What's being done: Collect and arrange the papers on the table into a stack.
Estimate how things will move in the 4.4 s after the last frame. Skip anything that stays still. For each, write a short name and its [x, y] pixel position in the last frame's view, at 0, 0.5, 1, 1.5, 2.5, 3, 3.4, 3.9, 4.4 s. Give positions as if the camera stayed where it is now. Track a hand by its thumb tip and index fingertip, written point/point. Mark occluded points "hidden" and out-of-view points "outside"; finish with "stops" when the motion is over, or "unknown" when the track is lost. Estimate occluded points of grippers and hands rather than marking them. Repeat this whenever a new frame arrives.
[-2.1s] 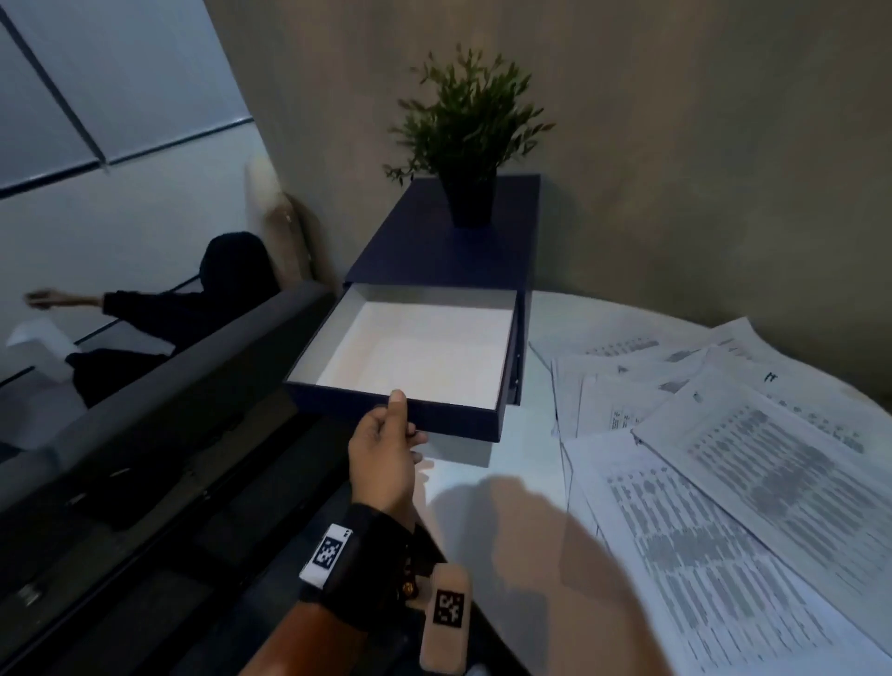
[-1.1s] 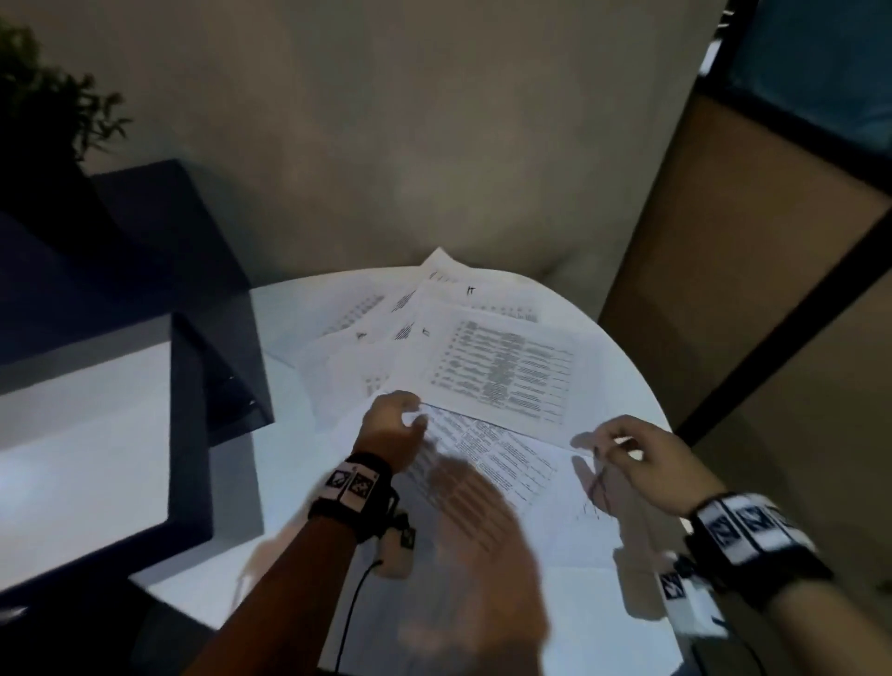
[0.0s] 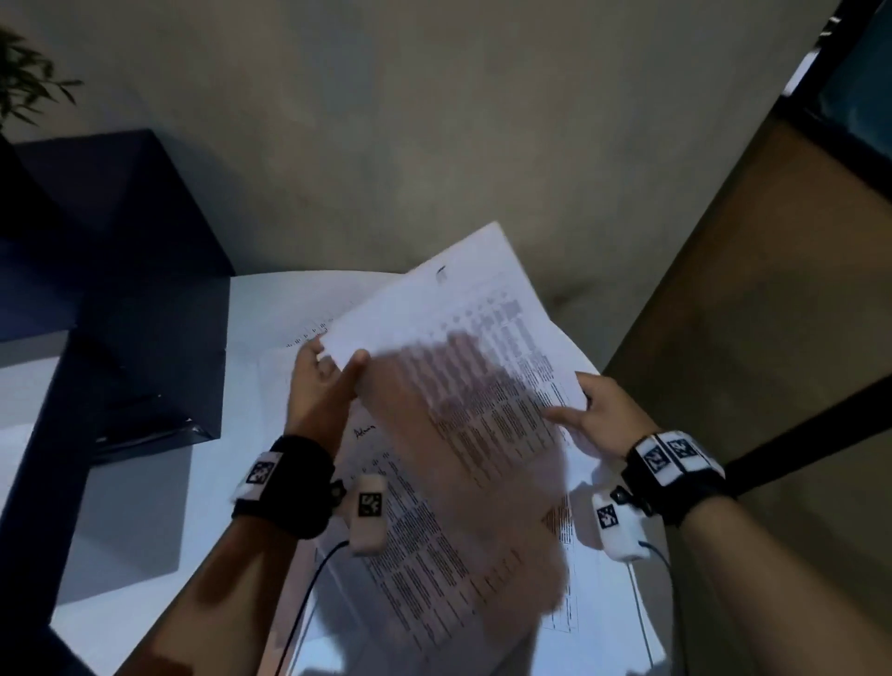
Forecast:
stack of printed papers: [460, 383] [517, 378] [540, 466] [522, 468] [522, 467] [523, 471] [516, 465] [507, 483] [503, 486]
printed sheets marked Admin: [418, 551] [418, 551] [418, 551] [370, 542] [354, 517] [362, 511] [344, 457] [339, 404] [478, 442]
left hand: [363, 354]/[348, 338] [407, 404]/[403, 367] [356, 446]/[344, 425] [314, 488]/[307, 447] [304, 513]/[286, 471] [315, 494]/[285, 484] [311, 478]/[289, 463] [290, 424]/[266, 392] [392, 414]/[378, 367]
right hand: [538, 409]/[542, 394] [544, 463]/[551, 430] [574, 523]/[572, 502] [553, 526]/[561, 536] [542, 526]/[552, 514] [541, 528]/[550, 517] [541, 528]/[543, 521] [529, 528]/[565, 511] [546, 521]/[544, 518]

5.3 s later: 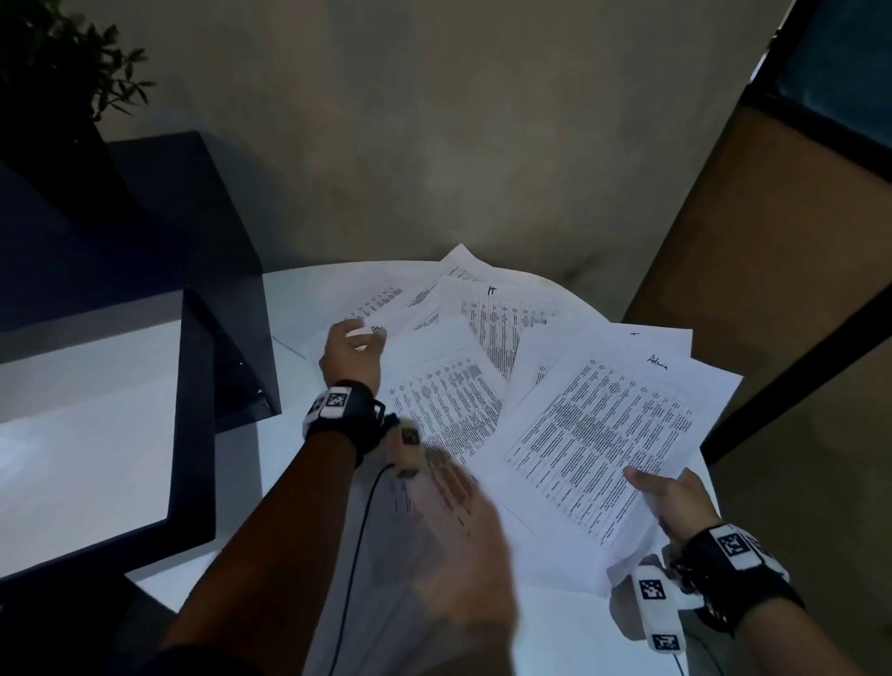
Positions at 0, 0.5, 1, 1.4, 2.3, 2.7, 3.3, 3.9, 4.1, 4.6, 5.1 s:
stack of printed papers: [592, 449] [579, 459] [577, 454] [577, 455] [574, 457] [593, 493] [549, 472] stops
printed sheets marked IT: [446, 390] [465, 381] [470, 368] [476, 369] [503, 304] [532, 304] hidden hidden hidden hidden hidden
printed sheets marked HR: hidden hidden hidden hidden hidden hidden [476, 322] [476, 322] [473, 326] [437, 323] [419, 205]
left hand: [378, 334]/[358, 332] [436, 342]/[409, 342] [435, 370]/[423, 350] [450, 379]/[439, 362] [438, 298]/[444, 275] [455, 278]/[444, 268] [473, 392]/[455, 381] [426, 370]/[379, 346] [404, 360]/[375, 347] [385, 367]/[371, 346] [349, 259]/[332, 235]
right hand: [614, 469]/[628, 491] [602, 471]/[620, 494] [600, 471]/[611, 463] [601, 471]/[607, 458] [604, 471]/[609, 452] [602, 471]/[601, 455] [603, 473]/[644, 492] [602, 479]/[650, 502] [602, 477]/[654, 503] [605, 479]/[651, 501] [602, 479]/[644, 502]

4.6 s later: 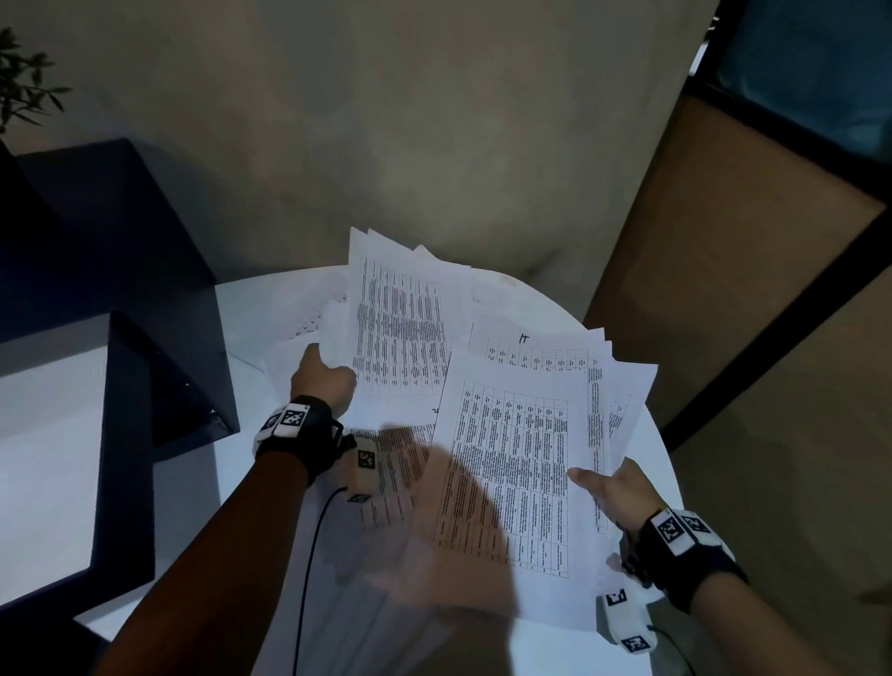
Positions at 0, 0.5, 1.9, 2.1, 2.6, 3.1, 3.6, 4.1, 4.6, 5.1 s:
stack of printed papers: [513, 477] [510, 474] [521, 433] [525, 381] [546, 325] [568, 380] [539, 436] [542, 443] [537, 434] [519, 425]
printed sheets marked HR: [397, 328] [363, 211] hidden hidden hidden hidden hidden hidden hidden hidden
printed sheets marked IT: hidden [380, 363] [380, 363] [380, 363] [380, 363] [380, 363] [401, 356] [406, 188] [525, 413] hidden
left hand: [346, 376]/[332, 355] [293, 269]/[274, 245] [457, 414]/[455, 399] [450, 373]/[429, 342] [474, 338]/[457, 305] [403, 353]/[389, 342] [345, 385]/[342, 364] [356, 300]/[359, 291] [476, 442]/[432, 432] [350, 406]/[334, 400]
right hand: [571, 474]/[615, 493] [568, 474]/[609, 494] [567, 454]/[602, 461] [587, 416]/[592, 401] [561, 384]/[572, 391] [593, 414]/[607, 428] [572, 465]/[588, 477] [569, 469]/[589, 476] [562, 453]/[580, 479] [560, 462]/[583, 480]

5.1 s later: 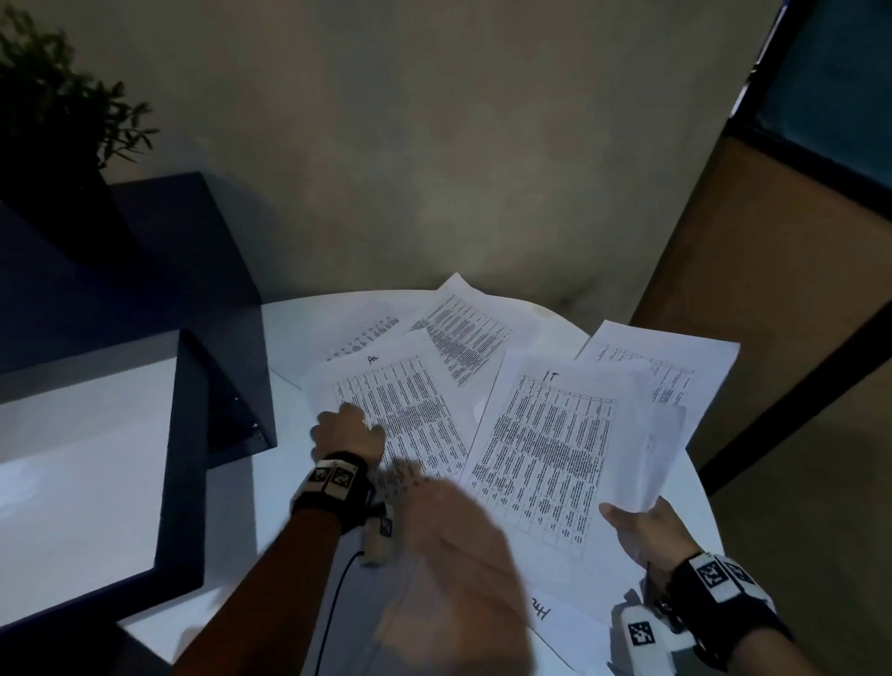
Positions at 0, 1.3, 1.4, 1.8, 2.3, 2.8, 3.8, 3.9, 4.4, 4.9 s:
stack of printed papers: [551, 457] [582, 440] [553, 446] [523, 434] [429, 429] [429, 433] [391, 427] [435, 439] [388, 446] [394, 439]
printed sheets marked HR: [394, 418] [513, 376] [533, 431] [519, 435] hidden hidden hidden hidden hidden hidden
printed table sheets: [564, 614] [564, 614] [564, 614] [564, 614] [564, 614] [559, 493] [459, 395] [438, 427] hidden hidden
left hand: [383, 427]/[368, 421] [456, 378]/[455, 373] [471, 415]/[463, 409] [461, 430]/[448, 422] [381, 431]/[369, 441] [380, 432]/[366, 438] [349, 443]/[347, 427] [367, 430]/[365, 444] [332, 458]/[325, 467] [340, 451]/[319, 456]
right hand: [593, 499]/[616, 520] [597, 493]/[595, 490] [593, 489]/[585, 487] [571, 480]/[559, 466] [610, 474]/[645, 478] [584, 476]/[618, 456] [533, 389]/[534, 383] [494, 415]/[506, 415] [509, 393]/[503, 393] [474, 343]/[478, 366]

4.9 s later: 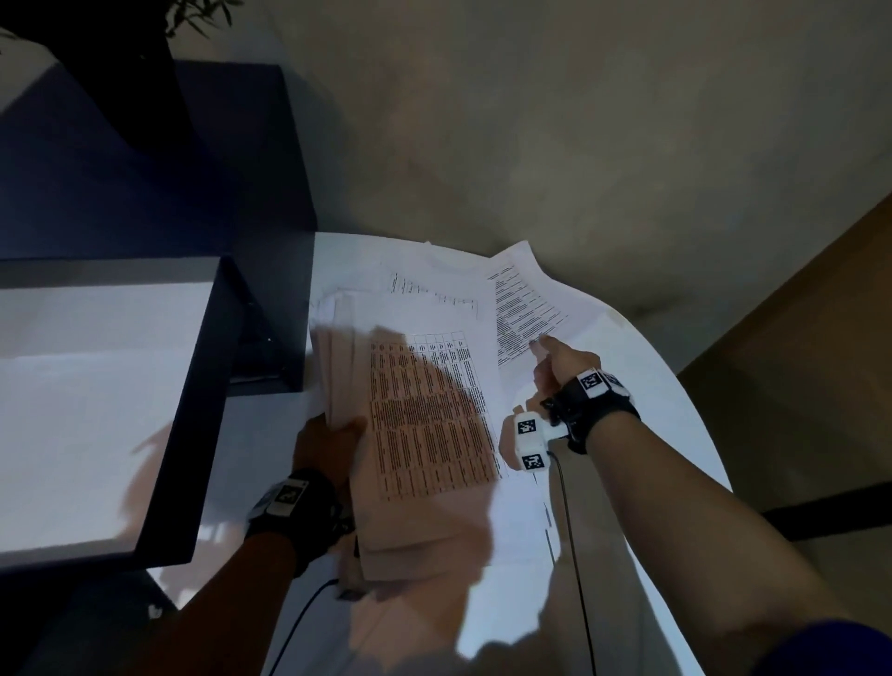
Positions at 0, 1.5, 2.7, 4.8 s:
stack of printed papers: [421, 418] [431, 424] [571, 479] [571, 476]
printed sheets marked Admin: hidden hidden [510, 307] [451, 353]
left hand: [362, 417]/[340, 413] [382, 421]/[368, 425] [404, 355]/[359, 335] [423, 380]/[394, 370]
right hand: [534, 339]/[532, 365] [487, 415]/[505, 386] [631, 503]/[644, 523] [602, 505]/[619, 500]

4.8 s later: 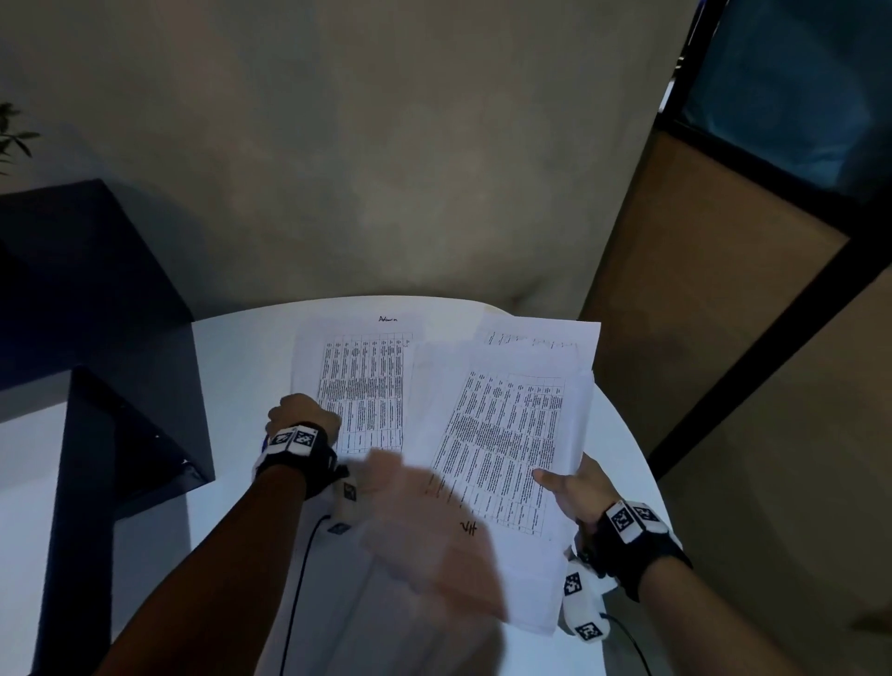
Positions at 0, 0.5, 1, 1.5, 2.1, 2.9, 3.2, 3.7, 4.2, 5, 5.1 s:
stack of printed papers: [495, 457] [495, 456] [497, 448] [496, 401] [481, 345] [473, 345] [471, 328] [472, 324] [469, 336] [473, 342] [480, 348]
printed sheets marked Admin: [360, 390] [396, 229] [494, 445] hidden hidden hidden hidden hidden hidden hidden hidden
left hand: [338, 424]/[308, 424] [329, 264]/[323, 248] [437, 446]/[406, 423] [416, 407]/[399, 390] [417, 366]/[381, 330] [408, 337]/[372, 296] [394, 306]/[360, 268] [423, 310]/[375, 283] [403, 342]/[346, 296] [414, 322]/[367, 294] [413, 317]/[365, 291]
right hand: [525, 470]/[541, 462] [526, 467]/[535, 449] [558, 424]/[550, 434] [535, 439]/[533, 398] [523, 378]/[566, 331] [532, 344]/[574, 283] [538, 313]/[567, 278] [535, 333]/[572, 295] [530, 339]/[580, 287] [523, 365]/[538, 338] [523, 367]/[540, 336]

